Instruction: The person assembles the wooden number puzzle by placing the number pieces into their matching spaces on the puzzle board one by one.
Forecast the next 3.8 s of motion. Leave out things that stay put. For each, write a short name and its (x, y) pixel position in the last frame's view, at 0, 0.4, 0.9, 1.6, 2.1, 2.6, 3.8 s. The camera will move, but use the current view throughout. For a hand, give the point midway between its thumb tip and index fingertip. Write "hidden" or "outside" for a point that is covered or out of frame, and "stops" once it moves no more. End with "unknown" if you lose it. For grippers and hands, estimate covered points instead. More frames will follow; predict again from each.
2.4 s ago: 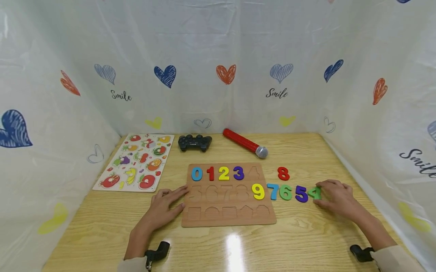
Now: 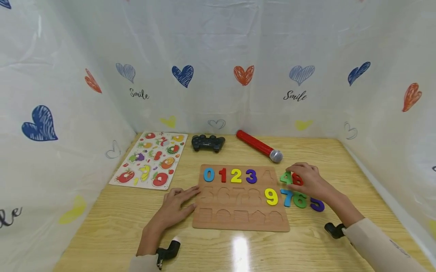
green number 4 piece: (287, 178) (282, 176) (277, 174) (270, 175) stops
right hand: (286, 181) (281, 179) (276, 177) (269, 177) (267, 178) (266, 178) (290, 188)

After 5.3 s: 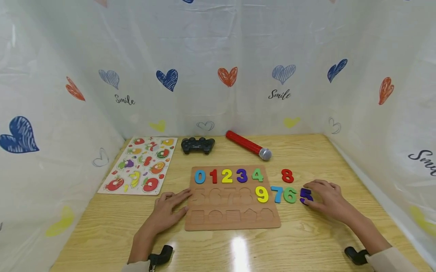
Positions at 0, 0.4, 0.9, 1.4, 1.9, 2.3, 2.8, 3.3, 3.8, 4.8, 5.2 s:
purple number 5 piece: (306, 196) (306, 196) (306, 194) (300, 192) (292, 191) (286, 190) (280, 190) (273, 189) (268, 189) (254, 191) (248, 193)
right hand: (303, 197) (304, 198) (304, 198) (298, 195) (290, 193) (285, 192) (279, 193) (272, 192) (266, 193) (253, 194) (247, 196)

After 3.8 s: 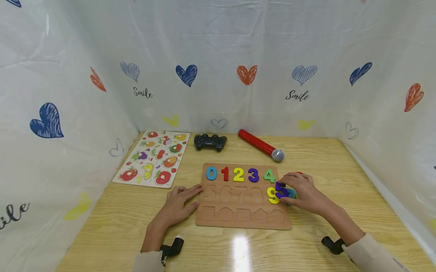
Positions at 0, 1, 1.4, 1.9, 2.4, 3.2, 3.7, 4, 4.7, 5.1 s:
purple number 5 piece: (282, 190) (268, 191) (262, 193) (255, 192) (248, 193) (238, 193) (230, 193) (225, 193) (216, 193) (212, 194)
right hand: (279, 194) (265, 195) (259, 196) (251, 195) (244, 196) (234, 196) (225, 196) (220, 197) (211, 195) (206, 195)

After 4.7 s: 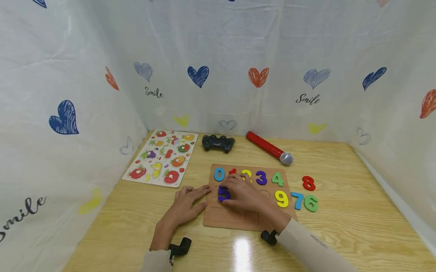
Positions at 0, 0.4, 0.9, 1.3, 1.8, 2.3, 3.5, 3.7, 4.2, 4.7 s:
right hand: (219, 196) (214, 196) (212, 196) (215, 196) (233, 197) (247, 197) (269, 200) (273, 201) (281, 202) (287, 204)

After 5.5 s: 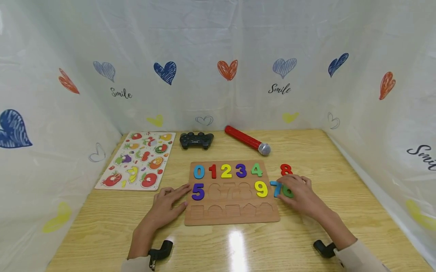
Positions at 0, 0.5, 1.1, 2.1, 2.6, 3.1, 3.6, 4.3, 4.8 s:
green number 6 piece: (287, 191) (287, 191) (289, 189) (283, 188) (274, 188) (267, 188) (259, 189) (250, 188) (240, 189)
right hand: (277, 192) (284, 191) (288, 190) (282, 190) (273, 192) (265, 192) (257, 192) (248, 192) (237, 192)

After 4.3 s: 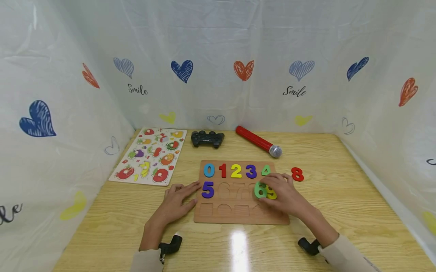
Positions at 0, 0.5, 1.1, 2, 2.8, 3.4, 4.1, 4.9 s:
green number 6 piece: (261, 190) (251, 189) (243, 191) (231, 190) (225, 190) stops
right hand: (258, 194) (248, 193) (239, 195) (227, 194) (221, 192) (223, 190) (241, 192) (263, 192)

